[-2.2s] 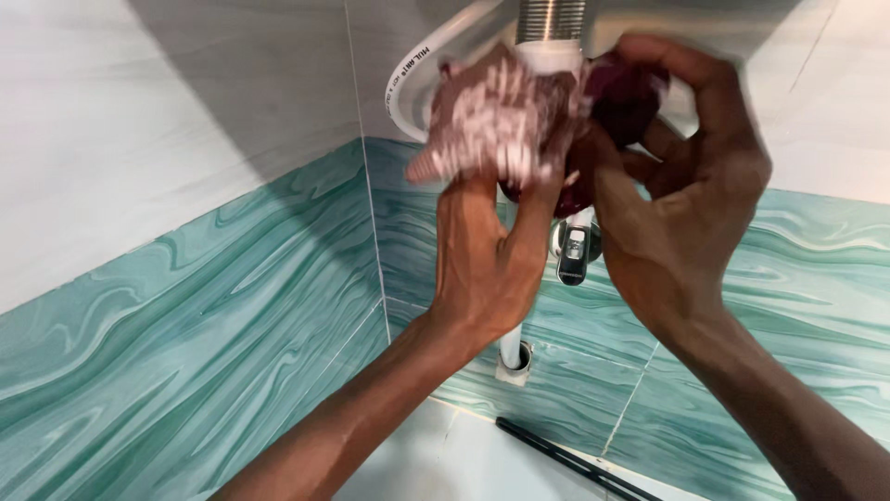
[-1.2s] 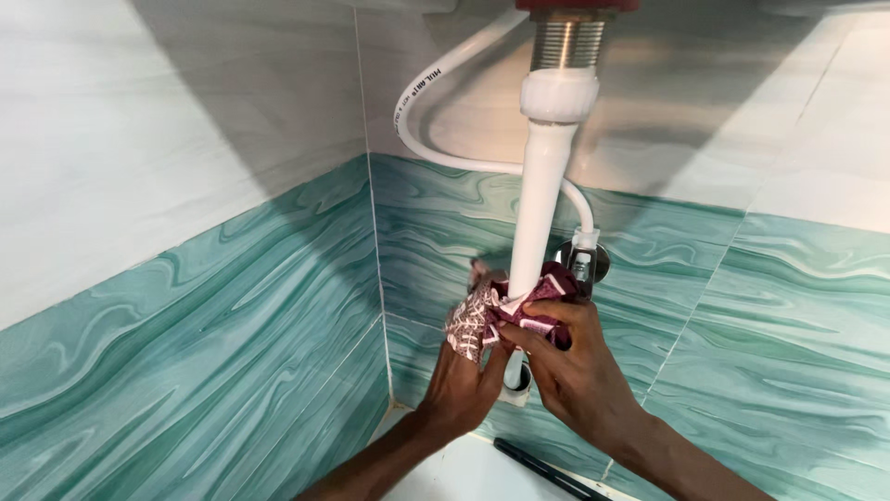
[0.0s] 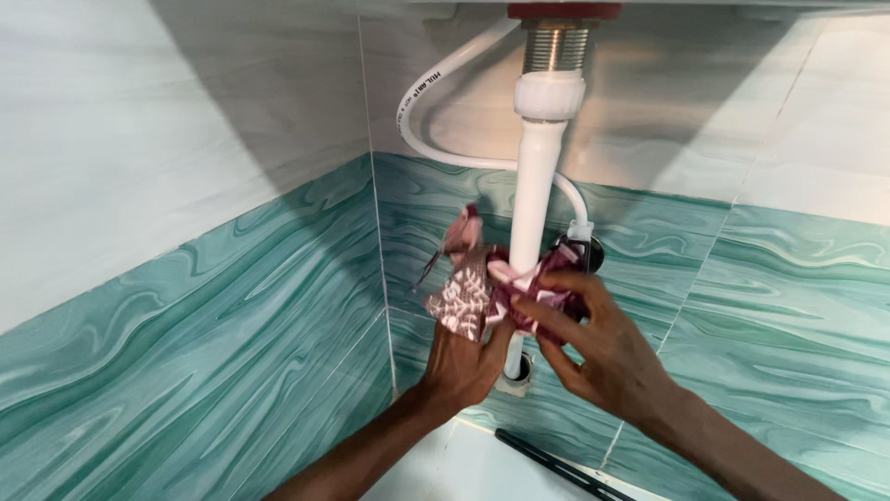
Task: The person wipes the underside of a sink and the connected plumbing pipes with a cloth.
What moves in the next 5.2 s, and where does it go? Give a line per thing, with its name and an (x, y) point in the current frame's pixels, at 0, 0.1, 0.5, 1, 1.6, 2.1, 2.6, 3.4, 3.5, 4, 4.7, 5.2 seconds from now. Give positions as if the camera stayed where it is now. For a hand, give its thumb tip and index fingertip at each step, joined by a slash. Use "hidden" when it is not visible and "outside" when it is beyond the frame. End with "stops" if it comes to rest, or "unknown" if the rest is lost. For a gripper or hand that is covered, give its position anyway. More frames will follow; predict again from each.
maroon patterned cloth: (498, 285) (513, 226) (510, 230) (498, 272) (499, 291) (506, 174) (489, 328) (494, 376) (490, 361) (524, 117) (509, 306) (489, 277)
left hand: (511, 310)/(506, 266) (521, 249)/(523, 210) (511, 251)/(512, 234) (517, 280)/(512, 240) (502, 307)/(507, 282) (519, 210)/(517, 189) (501, 353)/(504, 332) (516, 381)/(516, 349) (516, 371)/(515, 339) (526, 193)/(523, 191) (500, 337)/(503, 318) (477, 269)/(469, 256)
right hand: (538, 341)/(518, 300) (543, 282)/(535, 233) (534, 270)/(524, 249) (544, 313)/(533, 293) (525, 332)/(515, 304) (544, 222)/(548, 186) (514, 345)/(514, 325) (525, 395)/(518, 374) (524, 381)/(519, 361) (574, 167)/(606, 119) (529, 330)/(536, 280) (514, 315)/(537, 251)

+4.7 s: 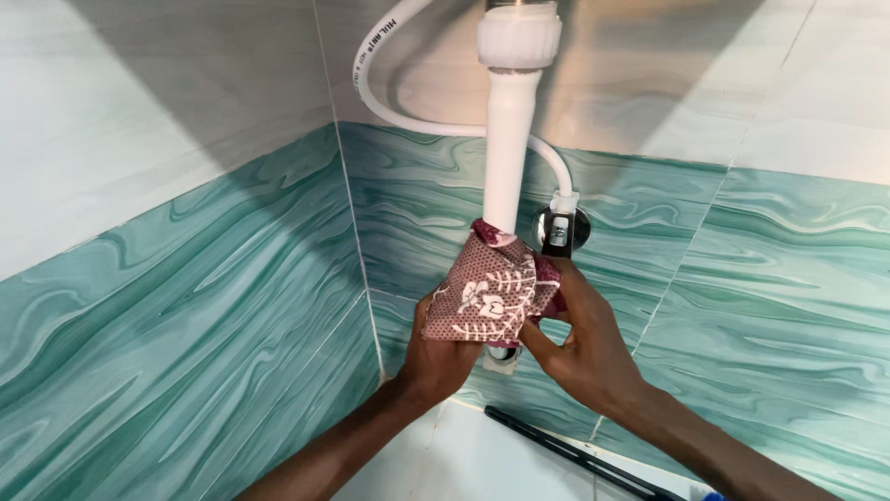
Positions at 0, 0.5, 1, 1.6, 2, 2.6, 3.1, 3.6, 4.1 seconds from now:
maroon patterned cloth: (494, 289) (469, 258) (419, 185) (476, 254) (476, 265) (471, 269) (429, 266) (426, 252) (439, 204)
thin white flexible hose: (378, 110) (378, 110) (378, 110) (474, 102) (477, 132) (470, 150) (429, 148) (412, 142) (374, 131)
left hand: (485, 322)/(488, 301) (458, 248)/(449, 232) (451, 172)/(440, 149) (472, 242)/(466, 218) (490, 265)/(485, 241) (483, 263)/(480, 237) (468, 259)/(465, 232) (459, 255)/(455, 227) (498, 176)/(486, 145)
right hand: (515, 320)/(523, 261) (496, 307)/(523, 230) (507, 266)/(537, 196) (519, 151)/(498, 114) (489, 186)/(491, 140) (498, 186)/(490, 149) (496, 195)/(487, 159) (560, 177)/(560, 142) (559, 195)/(559, 156)

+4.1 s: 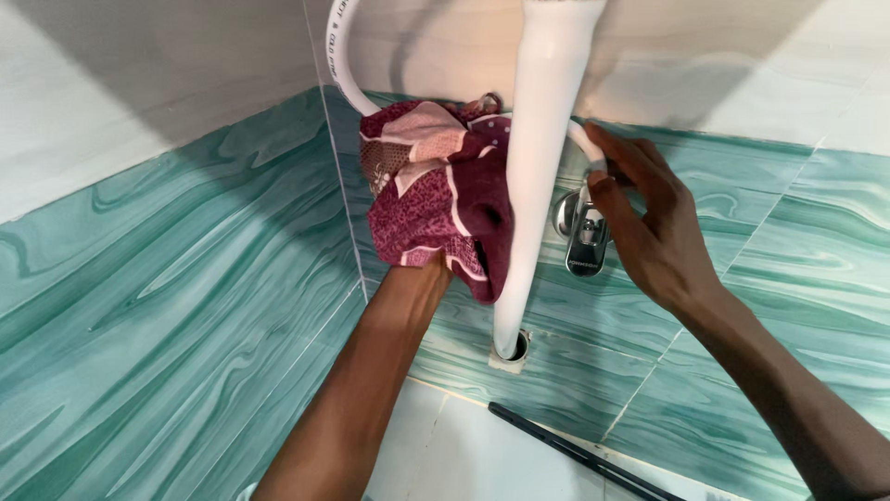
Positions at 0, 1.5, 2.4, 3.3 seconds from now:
maroon patterned cloth: (439, 188) (436, 218) (592, 326) outside
thin white flexible hose: (355, 95) (356, 73) stops
left hand: (513, 152)/(499, 113) (491, 227)/(482, 165) (539, 286)/(547, 261) unknown
right hand: (595, 178)/(592, 126) (605, 190)/(610, 130) (644, 299)/(628, 260) unknown

